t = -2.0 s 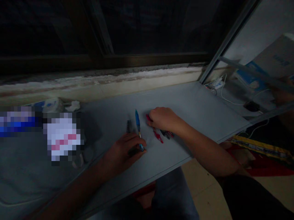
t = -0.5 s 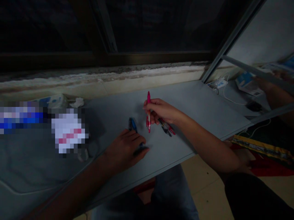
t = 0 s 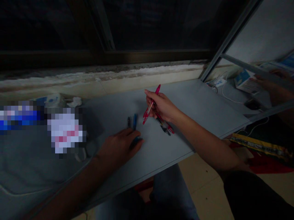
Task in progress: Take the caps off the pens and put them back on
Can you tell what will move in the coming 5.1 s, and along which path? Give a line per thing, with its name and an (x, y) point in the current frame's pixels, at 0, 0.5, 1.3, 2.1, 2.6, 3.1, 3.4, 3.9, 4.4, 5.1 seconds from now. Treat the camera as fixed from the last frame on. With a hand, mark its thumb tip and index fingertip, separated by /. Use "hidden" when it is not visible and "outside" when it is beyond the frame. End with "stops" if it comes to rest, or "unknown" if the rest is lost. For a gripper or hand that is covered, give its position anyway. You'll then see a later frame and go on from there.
red pen: (152, 105) (147, 110) (139, 124) (139, 122) (135, 118) (134, 119) (137, 117) (139, 117) (134, 122) (134, 121)
left hand: (141, 140)/(139, 138) (142, 138)/(138, 134) (136, 132)/(136, 130) (132, 126)/(130, 140) (129, 124)/(131, 132) (131, 124)/(133, 130) (133, 126)/(135, 127) (133, 127)/(136, 129) (132, 126)/(133, 130) (132, 125)/(133, 130)
right hand: (141, 89)/(150, 102) (136, 96)/(146, 105) (133, 104)/(148, 121) (142, 125)/(147, 115) (142, 114)/(143, 108) (140, 108)/(145, 105) (145, 100)/(145, 91) (147, 92)/(148, 88) (137, 107)/(148, 108) (140, 109)/(146, 110)

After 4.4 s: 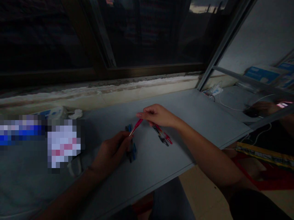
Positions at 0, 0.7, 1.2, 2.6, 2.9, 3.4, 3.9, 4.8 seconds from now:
red pen: (132, 133) (132, 132) (132, 131) (140, 137) (140, 138) (139, 138) (141, 142) (137, 144)
left hand: (129, 137)/(131, 141) (130, 136)/(131, 141) (129, 136)/(131, 138) (143, 159)/(142, 151) (143, 158)/(142, 152) (144, 160)/(142, 155) (143, 162)/(145, 156) (142, 157)/(143, 156)
right hand: (135, 118)/(145, 118) (137, 120)/(144, 121) (136, 119)/(142, 120) (129, 122)/(141, 126) (129, 122)/(141, 127) (128, 126)/(141, 129) (128, 128)/(141, 131) (149, 128)/(155, 125)

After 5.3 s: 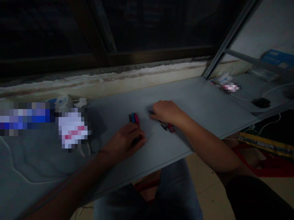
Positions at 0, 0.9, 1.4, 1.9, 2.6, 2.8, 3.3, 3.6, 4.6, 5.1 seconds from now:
black pen: (161, 122) (139, 114) (138, 120) (135, 116) (137, 114) (137, 114) (136, 119) (136, 118) (142, 122) (143, 131)
left hand: (144, 139)/(143, 139) (135, 127)/(133, 124) (129, 125)/(135, 126) (129, 122)/(134, 122) (133, 123)/(134, 127) (133, 124)/(136, 127) (134, 125)/(136, 124) (133, 124)/(136, 124) (143, 139)/(146, 132) (146, 148)/(150, 144)
right hand: (151, 116)/(155, 113) (133, 99)/(147, 114) (134, 110)/(148, 115) (141, 111)/(139, 102) (144, 100)/(146, 96) (145, 91)/(148, 90) (138, 102)/(150, 108) (142, 97)/(151, 105) (136, 104)/(150, 108) (132, 116)/(145, 118)

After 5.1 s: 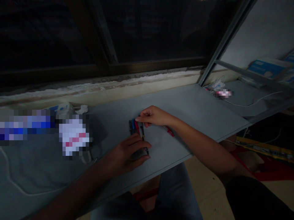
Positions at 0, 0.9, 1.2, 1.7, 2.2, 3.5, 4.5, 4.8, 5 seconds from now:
red pen: (166, 127) (166, 127) (166, 127) (166, 127) (166, 127) (143, 124) (141, 122) stops
left hand: (146, 154)/(150, 150) (146, 150)/(150, 150) (145, 149)/(149, 149) (146, 151)/(150, 151) (147, 150)/(152, 145) (144, 141)/(140, 140) (130, 128)/(127, 138) (128, 127)/(127, 137) (130, 128)/(130, 136)
right hand: (133, 122)/(145, 124) (134, 120)/(145, 123) (135, 118)/(145, 122) (135, 121)/(146, 123) (137, 111)/(148, 118) (135, 106)/(147, 119) (143, 119)/(143, 109) (141, 116)/(142, 109) (141, 113)/(147, 111)

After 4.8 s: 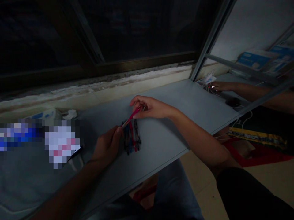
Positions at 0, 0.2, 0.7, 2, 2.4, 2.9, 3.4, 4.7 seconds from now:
red pen: (127, 122) (128, 124) (132, 120) (129, 126) (129, 127) (135, 132) (136, 131) (140, 132)
left hand: (121, 129)/(121, 139) (122, 129)/(123, 138) (131, 133)/(131, 138) (128, 131)/(129, 135) (126, 132)/(127, 131) (142, 155)/(140, 148) (144, 158)/(142, 148) (147, 157)/(146, 147)
right hand: (133, 117)/(133, 109) (132, 113)/(139, 111) (137, 99)/(137, 92) (134, 114)/(138, 114) (130, 111)/(145, 116) (126, 118)/(142, 121) (124, 127)/(143, 130) (132, 131)/(143, 133)

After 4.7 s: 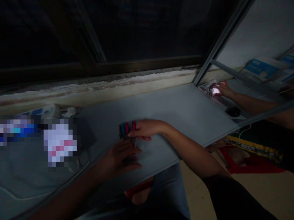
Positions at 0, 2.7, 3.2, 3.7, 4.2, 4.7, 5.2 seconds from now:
red pen: (135, 139) (130, 139) (130, 135) (132, 137) (130, 136) (133, 132) (134, 131)
right hand: (128, 136)/(139, 138) (127, 133)/(131, 131) (124, 134)/(132, 129) (124, 132)/(131, 130) (124, 128)/(127, 123) (124, 126)/(129, 128) (122, 123)/(133, 129)

